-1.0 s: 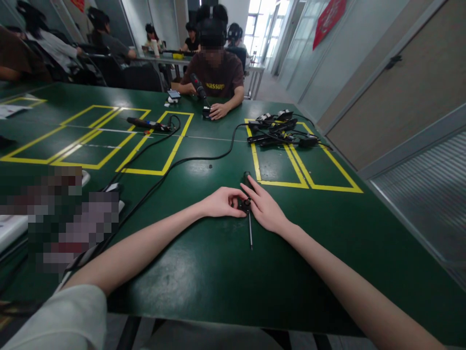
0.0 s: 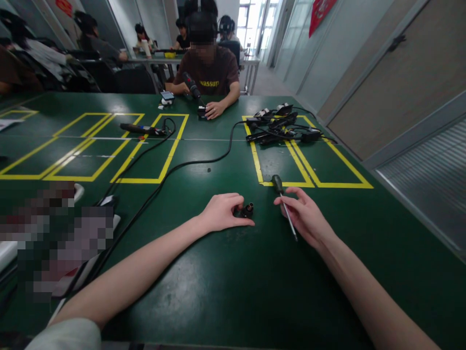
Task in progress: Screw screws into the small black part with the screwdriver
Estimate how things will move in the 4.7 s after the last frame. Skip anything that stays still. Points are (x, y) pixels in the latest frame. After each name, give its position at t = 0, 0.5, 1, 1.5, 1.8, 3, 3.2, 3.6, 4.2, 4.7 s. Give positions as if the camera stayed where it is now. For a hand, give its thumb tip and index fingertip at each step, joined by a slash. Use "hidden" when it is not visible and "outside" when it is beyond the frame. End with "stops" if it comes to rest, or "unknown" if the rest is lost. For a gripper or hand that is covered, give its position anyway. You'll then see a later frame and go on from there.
screwdriver with dark green handle: (282, 199) (314, 185) (307, 186) (287, 195) (283, 198) (276, 187) (280, 191) (281, 190) (283, 186) (276, 183)
left hand: (255, 226)/(235, 214) (250, 224)/(251, 211) stops
right hand: (278, 196)/(284, 193) (294, 201)/(309, 207) (281, 203)/(291, 214) (262, 207)/(278, 213) (257, 208)/(265, 203) (260, 203)/(258, 198) (259, 203)/(260, 204) (262, 205)/(267, 198) (262, 200)/(266, 200) (260, 199)/(264, 195)

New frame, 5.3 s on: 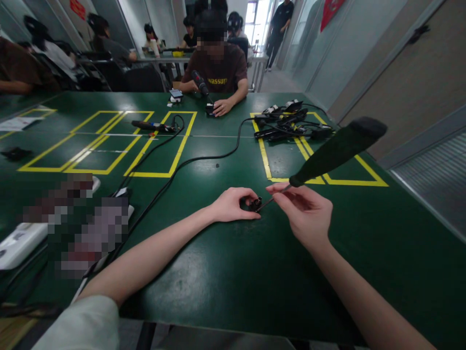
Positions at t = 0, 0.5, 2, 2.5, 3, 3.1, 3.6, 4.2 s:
screwdriver with dark green handle: (297, 180) (298, 184) (289, 174) (290, 175) (288, 173) (287, 173) (282, 177) (281, 173)
right hand: (272, 194)/(273, 193) (272, 197)/(273, 195) (268, 197)/(269, 190) (270, 196)/(265, 189) (271, 195)/(262, 185) (267, 197)/(263, 185) (264, 200)/(263, 192) (264, 196)/(260, 187)

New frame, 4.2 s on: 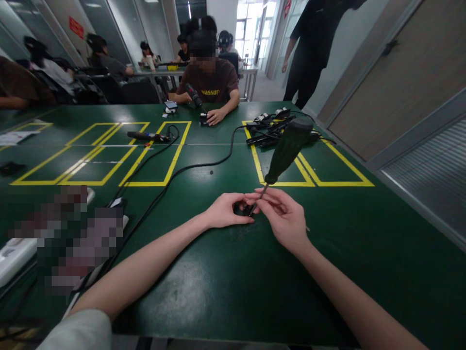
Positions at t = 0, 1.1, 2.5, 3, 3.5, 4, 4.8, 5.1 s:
screwdriver with dark green handle: (271, 178) (273, 176) (270, 177) (279, 184) (285, 181) (273, 175) (280, 168) (282, 167)
right hand: (256, 201)/(252, 192) (262, 181)/(267, 177) (280, 165)/(262, 159) (306, 150)/(266, 166) (353, 132)/(283, 183) (344, 119)/(267, 177) (326, 114)/(278, 164) (332, 105)/(277, 163)

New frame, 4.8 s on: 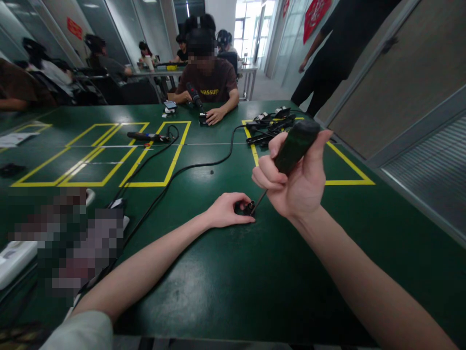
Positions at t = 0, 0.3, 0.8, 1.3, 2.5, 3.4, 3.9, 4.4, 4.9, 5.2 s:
screwdriver with dark green handle: (281, 167) (283, 165) (287, 169) (290, 176) (282, 176) (295, 184) (274, 215) (260, 215) (269, 220) (268, 220)
right hand: (327, 112)/(278, 163) (333, 102)/(277, 161) (335, 108)/(279, 172) (354, 111)/(285, 182) (347, 105)/(283, 173) (340, 98)/(282, 152) (260, 187)/(260, 189) (259, 225)/(252, 208) (262, 216)/(256, 204) (259, 213)/(256, 204)

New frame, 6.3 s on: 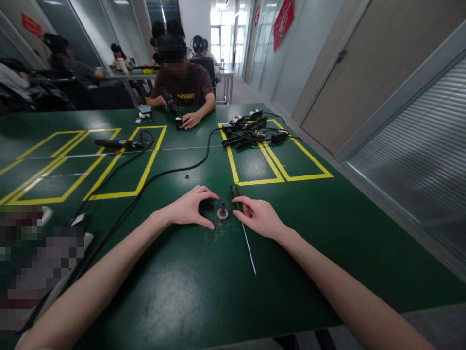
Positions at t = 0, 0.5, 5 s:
left hand: (215, 230)/(219, 203) (232, 220)/(223, 211) unknown

